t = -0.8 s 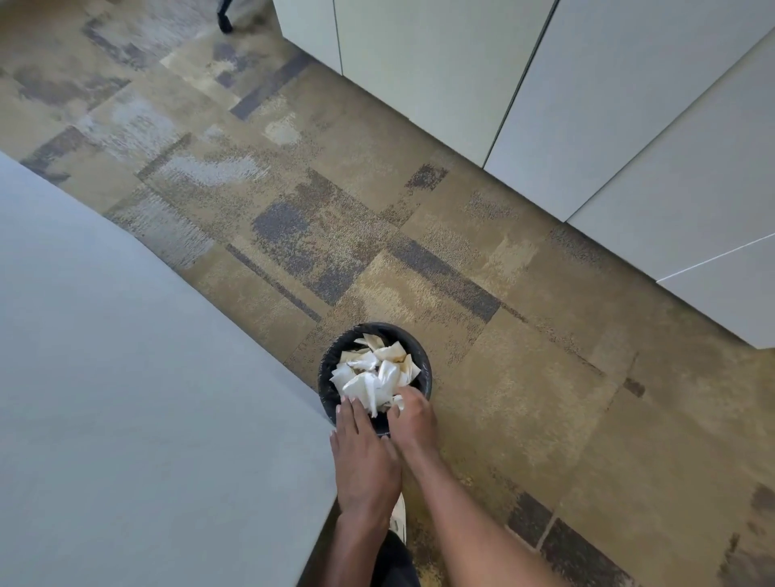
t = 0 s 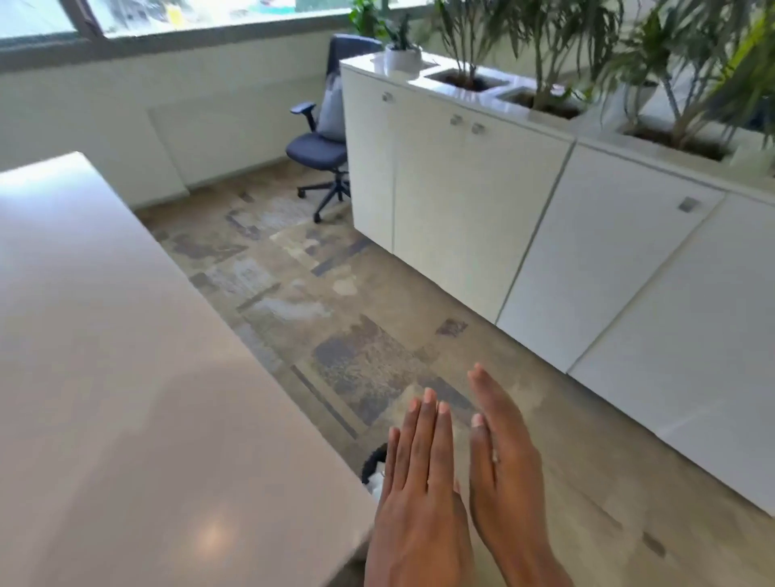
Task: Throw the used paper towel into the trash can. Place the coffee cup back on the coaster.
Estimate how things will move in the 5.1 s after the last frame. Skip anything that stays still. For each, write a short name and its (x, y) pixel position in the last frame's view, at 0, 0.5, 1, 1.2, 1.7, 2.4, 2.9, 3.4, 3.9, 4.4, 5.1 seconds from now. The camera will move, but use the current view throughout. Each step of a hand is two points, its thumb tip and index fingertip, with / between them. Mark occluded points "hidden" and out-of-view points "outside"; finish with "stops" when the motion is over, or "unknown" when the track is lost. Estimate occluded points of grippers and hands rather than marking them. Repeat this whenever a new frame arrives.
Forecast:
left hand: (448, 467)/(442, 403) outside outside outside outside outside outside outside outside outside outside
right hand: (480, 415)/(474, 367) outside outside outside outside outside outside outside outside outside outside

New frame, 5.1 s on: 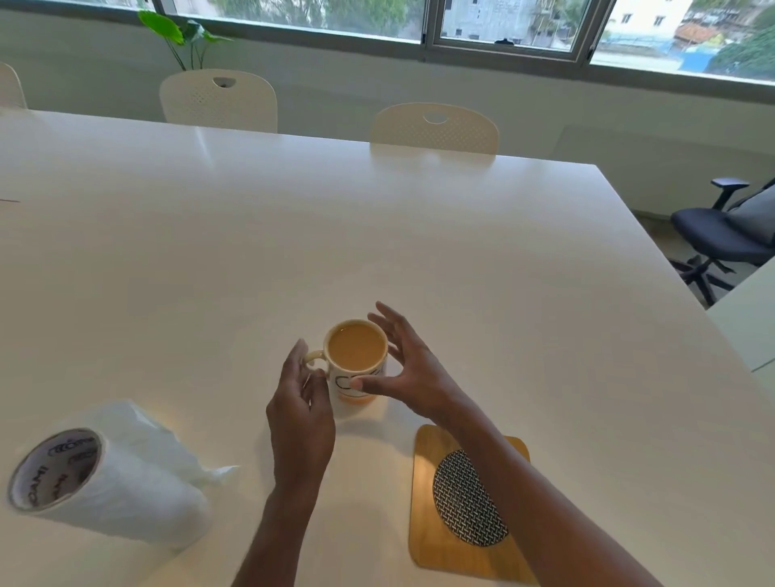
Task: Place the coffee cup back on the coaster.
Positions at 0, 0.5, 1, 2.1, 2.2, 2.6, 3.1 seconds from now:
cream coffee mug with black lettering: (356, 359) (356, 358) (371, 354) (485, 453) (488, 462) (490, 476) (489, 475)
left hand: (312, 373)/(298, 340) (309, 367)/(319, 351) (323, 360)/(331, 343) (430, 446)/(443, 435) (432, 455)/(444, 442) (431, 470)/(445, 457) (433, 477)/(450, 454)
right hand: (355, 391)/(377, 309) (355, 387)/(368, 329) (366, 380)/(381, 321) (471, 493)/(492, 408) (475, 503)/(493, 416) (478, 521)/(497, 430) (477, 523)/(502, 428)

